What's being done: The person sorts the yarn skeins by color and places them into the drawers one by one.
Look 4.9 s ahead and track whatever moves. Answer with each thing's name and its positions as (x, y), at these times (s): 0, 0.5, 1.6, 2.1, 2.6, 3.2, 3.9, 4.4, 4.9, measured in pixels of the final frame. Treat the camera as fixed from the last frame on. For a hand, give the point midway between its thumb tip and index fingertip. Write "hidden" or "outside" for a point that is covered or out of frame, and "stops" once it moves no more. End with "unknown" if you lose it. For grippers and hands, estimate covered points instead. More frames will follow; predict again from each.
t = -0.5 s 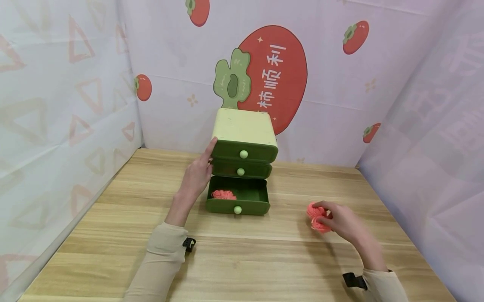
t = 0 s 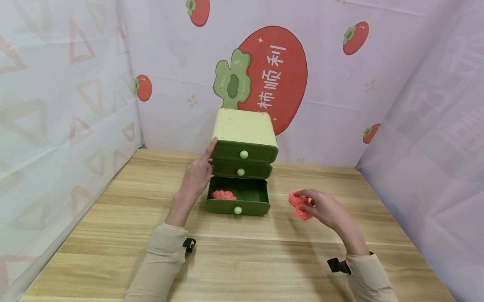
coral red yarn skein: (300, 205) (282, 196) (253, 184) (245, 186) stops
dark green drawer with round knob: (238, 200) (238, 200) (238, 200) (238, 200) (238, 200) (238, 200) (237, 198) (237, 193) (237, 189)
right hand: (299, 204) (279, 196) (252, 188) (251, 190) (237, 208) (235, 217) (235, 211) (237, 204) (237, 196)

